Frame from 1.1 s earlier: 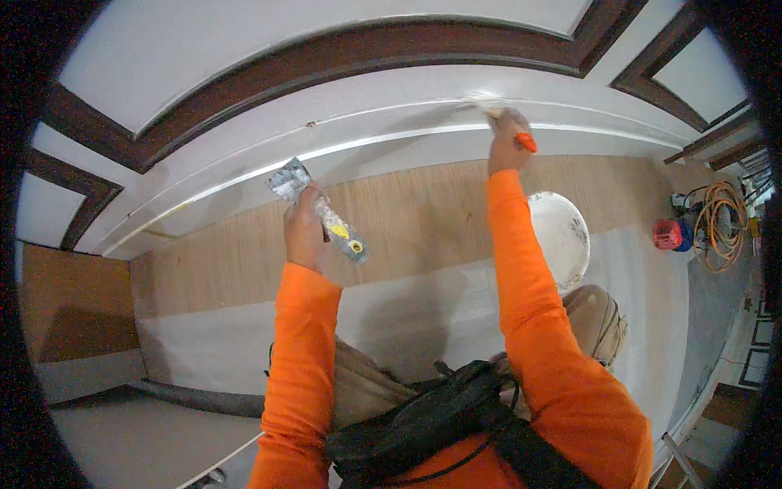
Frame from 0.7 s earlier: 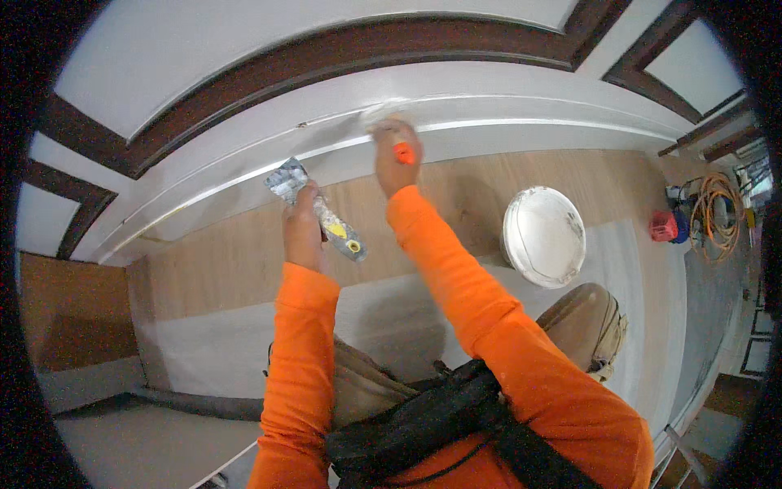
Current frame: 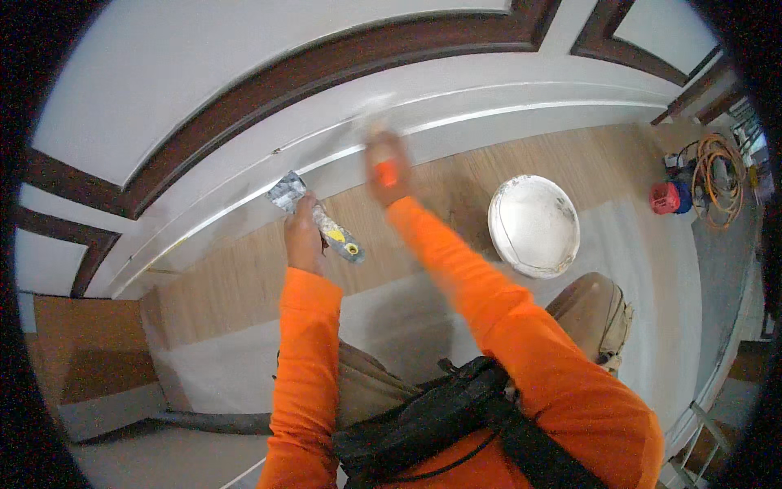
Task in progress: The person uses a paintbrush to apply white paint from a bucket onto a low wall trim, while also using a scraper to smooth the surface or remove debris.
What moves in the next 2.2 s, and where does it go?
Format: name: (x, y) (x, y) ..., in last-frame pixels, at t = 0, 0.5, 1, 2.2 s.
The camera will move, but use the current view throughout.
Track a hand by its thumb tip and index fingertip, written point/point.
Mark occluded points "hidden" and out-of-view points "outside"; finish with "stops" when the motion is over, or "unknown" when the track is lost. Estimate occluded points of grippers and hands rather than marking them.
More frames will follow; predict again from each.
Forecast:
paintbrush with orange handle: (380, 144) (487, 108) (493, 105) (455, 98)
right hand: (369, 147)/(372, 135) (481, 100)/(480, 96) (487, 95)/(486, 96) (446, 95)/(442, 91)

